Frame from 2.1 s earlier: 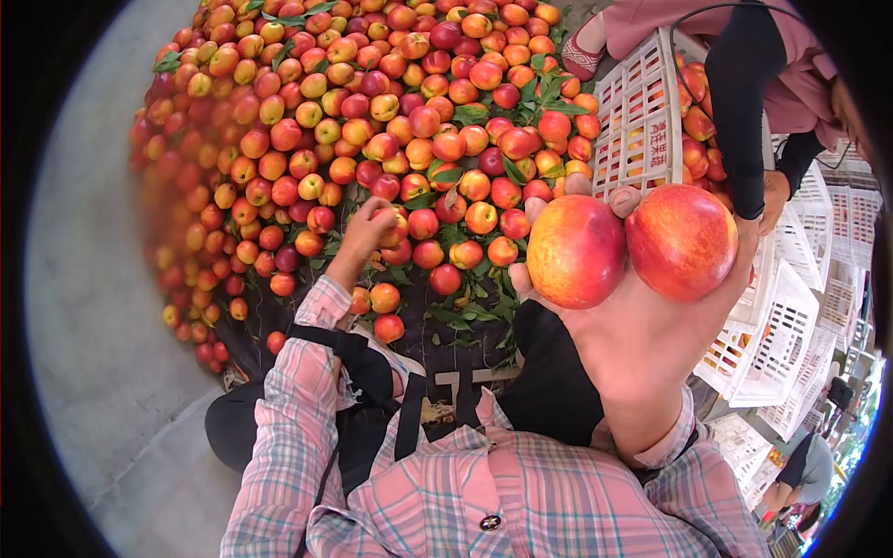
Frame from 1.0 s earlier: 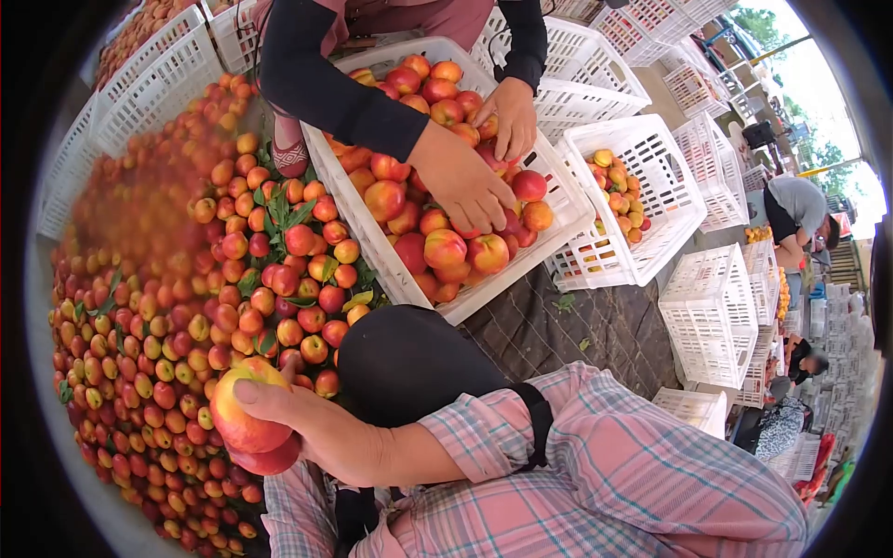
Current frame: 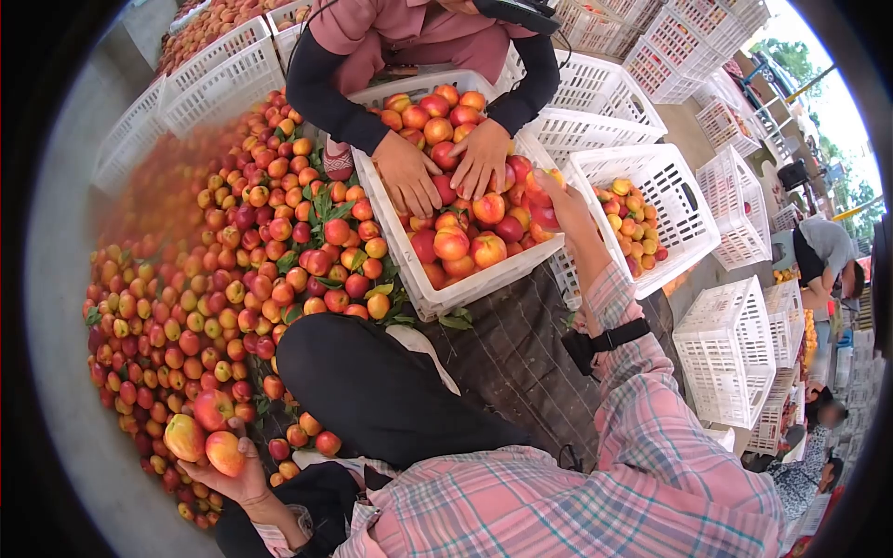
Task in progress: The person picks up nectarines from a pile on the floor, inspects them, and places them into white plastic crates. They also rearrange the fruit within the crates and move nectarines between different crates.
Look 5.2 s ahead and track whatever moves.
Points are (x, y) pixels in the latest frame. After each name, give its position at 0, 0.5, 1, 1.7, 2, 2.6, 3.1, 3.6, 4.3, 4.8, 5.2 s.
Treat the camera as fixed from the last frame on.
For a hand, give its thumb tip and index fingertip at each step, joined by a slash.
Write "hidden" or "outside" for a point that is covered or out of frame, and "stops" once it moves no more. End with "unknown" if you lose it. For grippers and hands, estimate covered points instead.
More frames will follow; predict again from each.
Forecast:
pair of red-yellow nectarines: (544, 195) (526, 204) (522, 208) hidden hidden hidden hidden hidden hidden hidden hidden
large red nectarine: (212, 409) (210, 428) (216, 428) (219, 435) (218, 445) (228, 440) (234, 440) (234, 443) (225, 445) (228, 434) (264, 414)
yellow-green blushed nectarine: (184, 437) (185, 459) (188, 458) (191, 463) (192, 473) (200, 463) (205, 464) (204, 468) (197, 469) (198, 460) (214, 445)
orange-red nectarine: (225, 452) (226, 472) (231, 472) (233, 478) (234, 486) (243, 480) (247, 480) (246, 482) (238, 485) (240, 477) (272, 481)
small dark red nectarine: hidden hidden hidden hidden hidden (537, 203) (535, 198) (534, 188) (537, 185) hidden hidden
left hand: (185, 462)/(190, 412) (183, 480)/(185, 438) (182, 479)/(189, 432) (187, 483)/(196, 441) (191, 492)/(192, 453) (193, 482)/(204, 443) (200, 480)/(210, 445) (199, 485)/(212, 446) (194, 486)/(201, 451) (193, 478)/(201, 441) (190, 466)/(219, 397)
right hand: (539, 172)/(540, 180) (526, 195)/(539, 203) (517, 214)/(518, 186) (545, 201)/(536, 181) (540, 207)/(527, 186) (543, 213)/(528, 187) (540, 211)/(539, 189) (538, 198)/(537, 178) (528, 204)/(537, 175) (546, 200)/(551, 194) (502, 236)/(508, 210)

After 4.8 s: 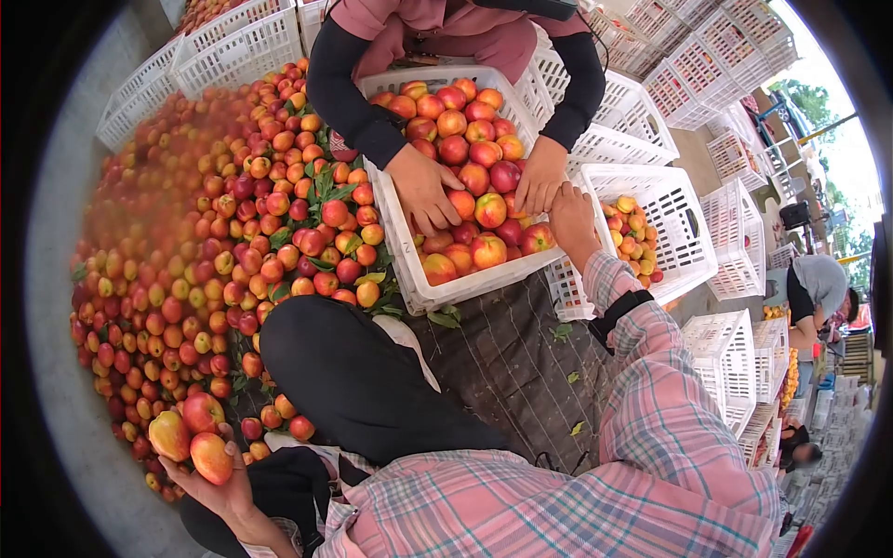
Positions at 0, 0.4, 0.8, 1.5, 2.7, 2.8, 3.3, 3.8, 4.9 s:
large red nectarine: (202, 412) (242, 401) (317, 370) (417, 326) (346, 324) (337, 336) (335, 340) (338, 340) (345, 339)
yellow-green blushed nectarine: (169, 435) (187, 425) (407, 319) (460, 300) (314, 379) (301, 388) (301, 393) (304, 392) (309, 391)
orange-red nectarine: (211, 458) (245, 469) (411, 387) (455, 351) (384, 381) (371, 397) stops
left hand: (163, 454)/(174, 416) (160, 446)/(196, 373) (401, 342)/(393, 302) (379, 378)/(368, 331) (239, 357)/(323, 304) (245, 364)/(346, 319) (248, 364)/(339, 323) stops
right hand: (552, 208)/(558, 202) (508, 238)/(516, 213) (419, 333)/(385, 282) (497, 286)/(433, 292) (353, 418)/(334, 303) (423, 276)/(449, 216) (481, 247)/(507, 229) (500, 238)/(506, 220) (476, 234)/(481, 231)

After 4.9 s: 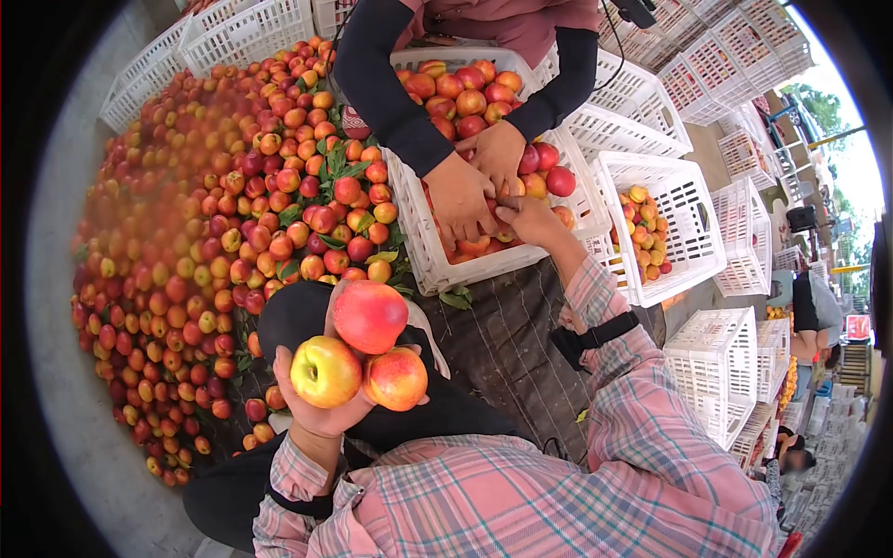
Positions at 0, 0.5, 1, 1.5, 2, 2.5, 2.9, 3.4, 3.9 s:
large red nectarine: (370, 315) (475, 265) (506, 223) (503, 227) (512, 236) hidden hidden hidden hidden
yellow-green blushed nectarine: (325, 371) (376, 342) (359, 358) (364, 357) (419, 331) (477, 230) (468, 240) (464, 246) (463, 249)
orange-red nectarine: (395, 378) (433, 364) (421, 369) (425, 368) (440, 371) (415, 379) stops
left hand: (267, 342)/(357, 295) (340, 313)/(409, 283) (308, 333)/(394, 303) (317, 333)/(402, 305) (372, 298)/(439, 310) (397, 333)/(428, 345) (402, 343)/(429, 348) (404, 346)/(435, 348) (411, 346)/(439, 346)
right hand: (494, 215)/(498, 212) (457, 298)/(464, 233) (504, 236)/(515, 203) (504, 244)/(514, 210) (433, 370)/(427, 285) (463, 246)/(490, 210) (468, 248)/(488, 223) (476, 253)/(485, 237) (464, 248)/(489, 231)

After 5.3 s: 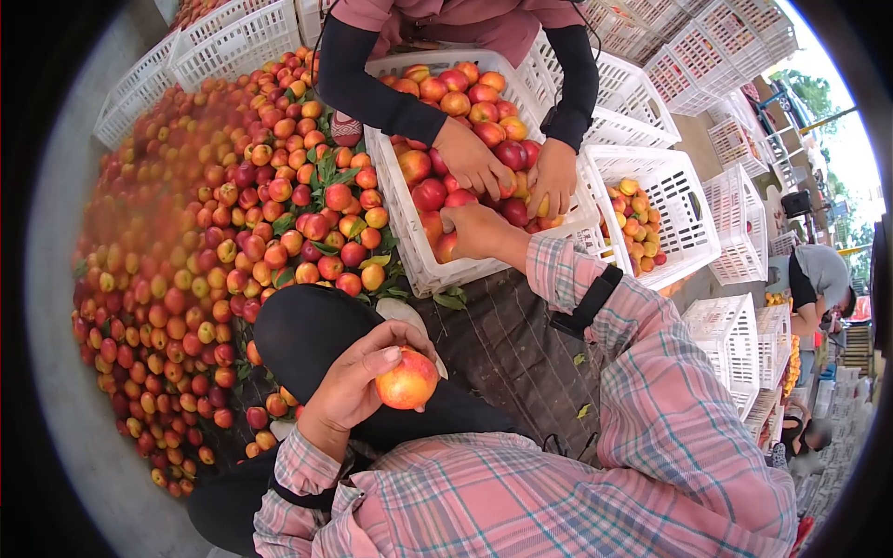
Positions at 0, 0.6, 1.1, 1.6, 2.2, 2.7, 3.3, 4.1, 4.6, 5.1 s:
orange-red nectarine: (406, 378) (451, 279) (546, 205) hidden hidden hidden hidden hidden hidden hidden
nectarine with a green leaf: hidden hidden hidden hidden (310, 412) hidden hidden (254, 399) (260, 403) (264, 402)
left hand: (396, 347)/(420, 344) (406, 349)/(409, 288) (242, 389)/(257, 360) (221, 388)/(226, 379) (326, 415)/(280, 402) (275, 343)/(252, 339) (327, 365)/(316, 356) (216, 387)/(237, 360) (231, 396)/(246, 373) (236, 394)/(252, 371)
right hand: (456, 247)/(450, 231) (433, 302)/(444, 247) (537, 212)/(542, 201) (525, 216)/(526, 205) (290, 402)/(280, 395) (288, 412)/(282, 402) (296, 415)/(290, 407) (274, 418)/(236, 356) (282, 421)/(240, 372) (286, 418)/(245, 371)

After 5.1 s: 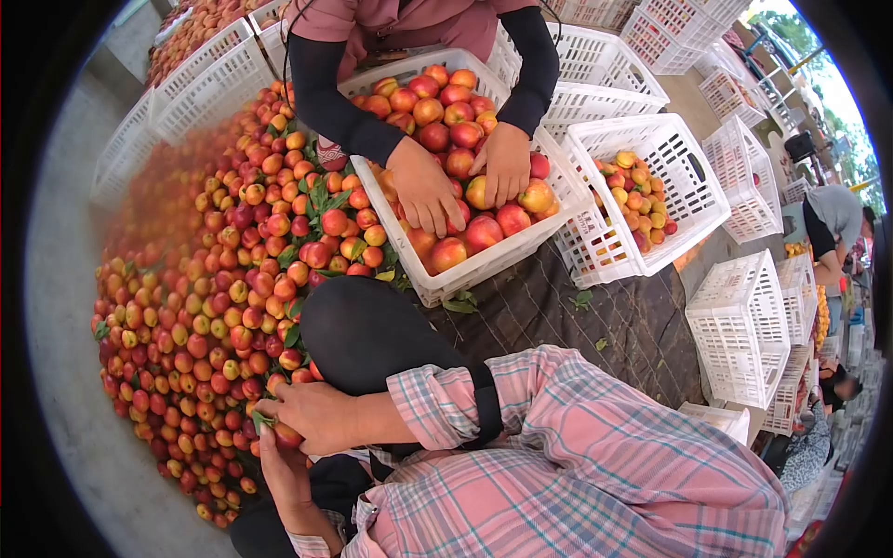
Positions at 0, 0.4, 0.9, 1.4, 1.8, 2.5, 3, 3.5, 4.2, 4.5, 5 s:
nectarine with a green leaf: (285, 431) (285, 430) (282, 429) (220, 482) (205, 511) (216, 510) (215, 492) (223, 488) (231, 467) (385, 373) (430, 309)
left hand: (257, 427)/(270, 404) (259, 425)/(273, 401) (259, 427)/(269, 402) (199, 486)/(202, 462) (191, 515)/(193, 501) (200, 513)/(200, 502) (199, 494)/(201, 479) (206, 495)/(206, 477) (212, 467)/(202, 443) (402, 447)/(325, 369) (196, 478)/(182, 463)
right hand: (306, 444)/(263, 406) (307, 442)/(265, 401) (304, 443)/(263, 402) (530, 171)/(529, 162) (542, 200)/(536, 178) (537, 201)/(548, 173) (558, 200)/(558, 184) (529, 193)/(554, 198) (477, 246)/(483, 229) (377, 414)/(354, 345) (409, 329)/(418, 294)

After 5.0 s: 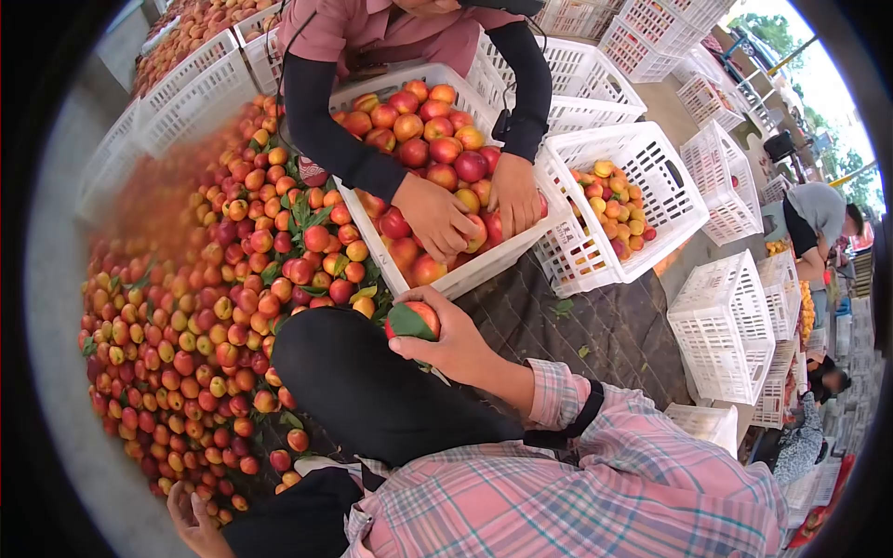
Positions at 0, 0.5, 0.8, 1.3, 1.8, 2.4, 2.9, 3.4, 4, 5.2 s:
nectarine with a green leaf: (413, 324) (406, 318) (400, 323) (394, 319) (393, 316) (394, 316) (396, 311) (484, 234) (467, 246) (468, 249)
left hand: (190, 496)/(175, 481) (200, 513)/(186, 511) (214, 525)/(202, 522) stops
right hand: (393, 344)/(401, 309) (386, 339)/(396, 301) (380, 344)/(390, 307) (373, 338)/(383, 304) (373, 336)/(382, 302) (373, 335)/(384, 300) (378, 330)/(386, 294) (473, 252)/(488, 209) (466, 250)/(475, 220) (464, 226)/(464, 192)

